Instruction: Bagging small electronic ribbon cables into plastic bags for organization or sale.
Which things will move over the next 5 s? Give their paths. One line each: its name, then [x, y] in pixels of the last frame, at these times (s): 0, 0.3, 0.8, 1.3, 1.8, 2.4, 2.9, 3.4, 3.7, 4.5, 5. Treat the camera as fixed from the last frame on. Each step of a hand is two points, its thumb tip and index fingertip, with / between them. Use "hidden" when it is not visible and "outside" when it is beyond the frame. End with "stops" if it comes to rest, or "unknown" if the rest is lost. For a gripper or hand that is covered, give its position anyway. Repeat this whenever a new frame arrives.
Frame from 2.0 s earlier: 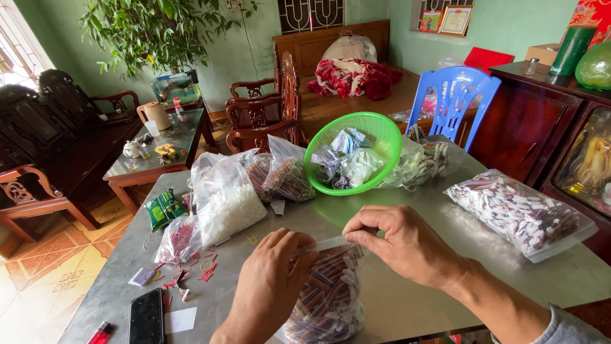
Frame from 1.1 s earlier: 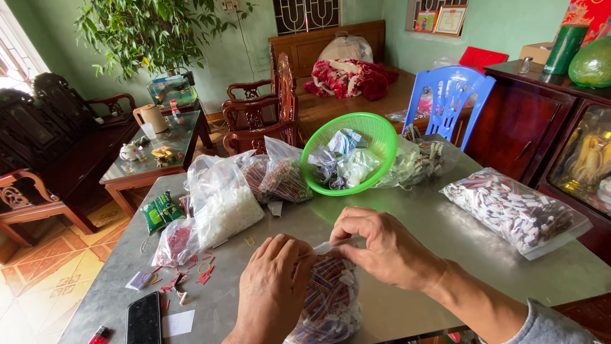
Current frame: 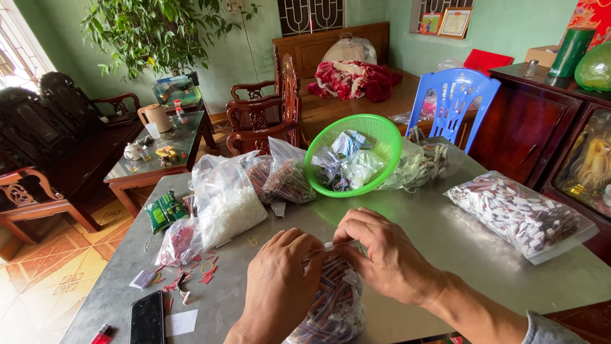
clear zip bag of multicolored ribbon cables: [332, 301] [333, 301] [332, 296] [333, 295] [330, 283] [341, 278] [345, 280] [346, 279] [345, 279] [328, 277] [325, 276]
left hand: [320, 253]/[319, 257] [319, 255]/[323, 255] [316, 249]/[315, 259] [321, 249]/[319, 255] [319, 235]/[314, 238] [336, 229]/[333, 238] [339, 228]/[334, 240] [338, 229]/[336, 237] [338, 233]/[336, 237] [290, 244]/[285, 240] [273, 247]/[258, 254]
right hand: [335, 247]/[339, 249] [335, 248]/[338, 249] [347, 243]/[352, 245] [354, 245]/[359, 242] [353, 228]/[357, 228] [354, 230]/[355, 225] [352, 231]/[352, 226] [362, 227]/[363, 225] [368, 226]/[367, 227] [363, 237]/[367, 237] [364, 235]/[381, 239]

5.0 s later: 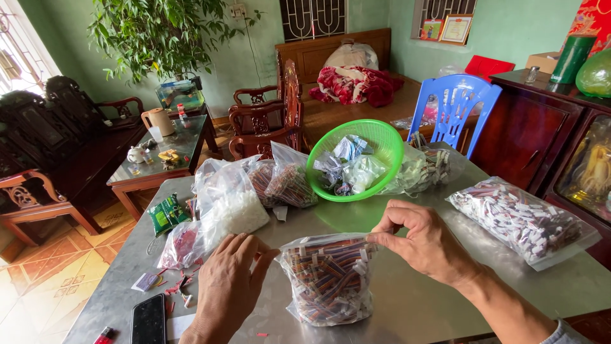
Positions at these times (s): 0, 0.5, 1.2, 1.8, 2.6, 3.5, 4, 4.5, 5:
clear zip bag of multicolored ribbon cables: [328, 281] [334, 279] [337, 281] [337, 280] [333, 279] [329, 286] [329, 291] stops
left hand: [277, 252]/[262, 259] [311, 252]/[309, 234] [313, 247]/[312, 247] [312, 243]/[312, 246] [300, 248]/[296, 232] [280, 244]/[283, 240] [283, 247]/[282, 246] [283, 245]/[284, 244] [287, 247]/[283, 252]
right hand: [368, 240]/[385, 245] [380, 237]/[382, 239] [366, 239]/[375, 242] [366, 240]/[379, 241] [348, 221]/[344, 222] [307, 249]/[312, 232] [302, 236]/[309, 241] [304, 236]/[311, 242] [298, 239]/[301, 245]

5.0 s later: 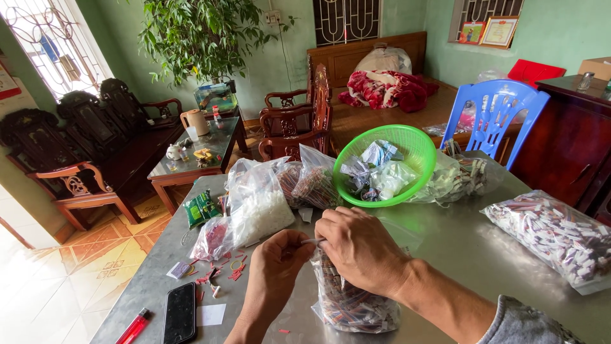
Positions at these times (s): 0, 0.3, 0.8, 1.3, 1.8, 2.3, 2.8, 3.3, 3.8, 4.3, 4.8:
left hand: [313, 247]/[310, 251] [310, 245]/[308, 249] [319, 248]/[319, 255] [330, 249]/[330, 251] [324, 250]/[325, 256] [323, 252]/[324, 255] [343, 253]/[338, 249] [342, 247]/[340, 251] [336, 246]/[335, 254] [340, 249]/[339, 254] [347, 247]/[343, 250]
right hand: [325, 240]/[327, 246] [323, 245]/[331, 245] [337, 244]/[341, 253] [339, 247]/[341, 251] [341, 248]/[343, 251] [342, 249]/[350, 253] [354, 245]/[356, 254] [347, 254]/[357, 255] [355, 245]/[355, 248] [356, 245]/[359, 251] [356, 246]/[366, 252]

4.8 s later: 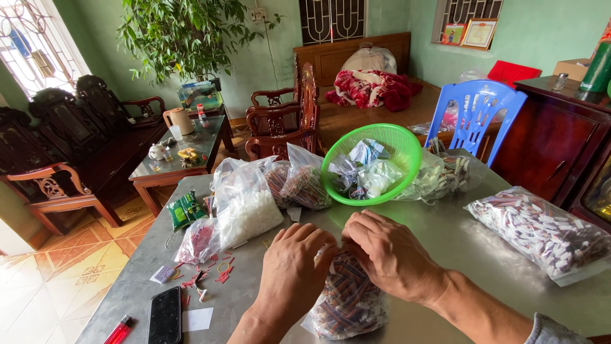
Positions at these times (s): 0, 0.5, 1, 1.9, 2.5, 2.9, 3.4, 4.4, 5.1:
left hand: [335, 246]/[331, 250] [335, 244]/[331, 250] [336, 244]/[333, 250] [331, 247]/[335, 248] [349, 242]/[344, 248] [345, 245]/[342, 250] [346, 240]/[342, 248] [300, 251]/[298, 245] [315, 258]/[304, 237]
right hand: [344, 245]/[354, 251] [345, 241]/[353, 248] [348, 244]/[350, 243] [361, 246]/[355, 237] [360, 245]/[363, 242] [367, 242]/[370, 240] [382, 242]/[381, 237] [375, 240]/[381, 243] [396, 248]/[403, 245]

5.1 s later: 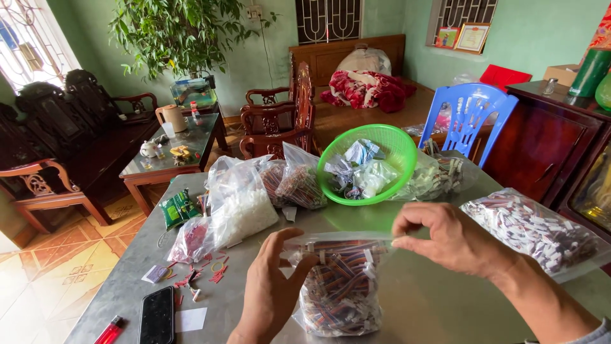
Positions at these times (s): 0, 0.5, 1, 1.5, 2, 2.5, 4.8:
clear zip bag of multicolored ribbon cables: [339, 287] [340, 287] [339, 286] [350, 300] [439, 258] [452, 255] [452, 255]
green plastic basket: [367, 165] [367, 165] [367, 165] [367, 165] [367, 165] [365, 164] [374, 180]
crumpled translucent bag of small parts: [418, 178] [418, 178] [418, 178] [418, 178] [418, 178] [418, 178] [458, 161]
left hand: [314, 258]/[302, 236] [319, 259]/[305, 231] [305, 240]/[305, 233] [328, 247]/[337, 243] [301, 282]/[301, 276] [311, 283]/[310, 283] [315, 284]/[314, 286]
right hand: [394, 248]/[401, 244] [353, 242]/[359, 244] [367, 239]/[374, 236] [346, 311]/[341, 247] [448, 226]/[490, 229] [378, 182]/[405, 183] [480, 117]/[465, 120]

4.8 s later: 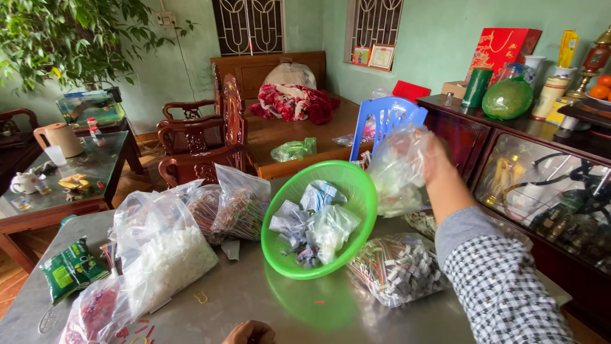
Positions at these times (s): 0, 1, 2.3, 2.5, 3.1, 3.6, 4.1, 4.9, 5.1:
clear zip bag of multicolored ribbon cables: [399, 268] [399, 268] [399, 268] [399, 268] [393, 265] [403, 260] [402, 260] [371, 146] [324, 167]
crumpled translucent bag of small parts: [398, 172] [344, 178] [344, 178] [344, 178] [344, 178] [344, 178] [344, 178] [344, 178] hidden
left hand: [271, 331]/[271, 333] [268, 330]/[257, 312] [325, 212]/[320, 217] [335, 259]/[323, 247] [349, 288]/[332, 263] stops
right hand: [415, 129]/[402, 133] [408, 215]/[409, 218] [402, 336]/[410, 333] [399, 343]/[414, 339] [420, 291]/[421, 228] [403, 265]/[392, 219] [406, 270]/[401, 219] [366, 153]/[399, 123] [322, 170]/[334, 142]

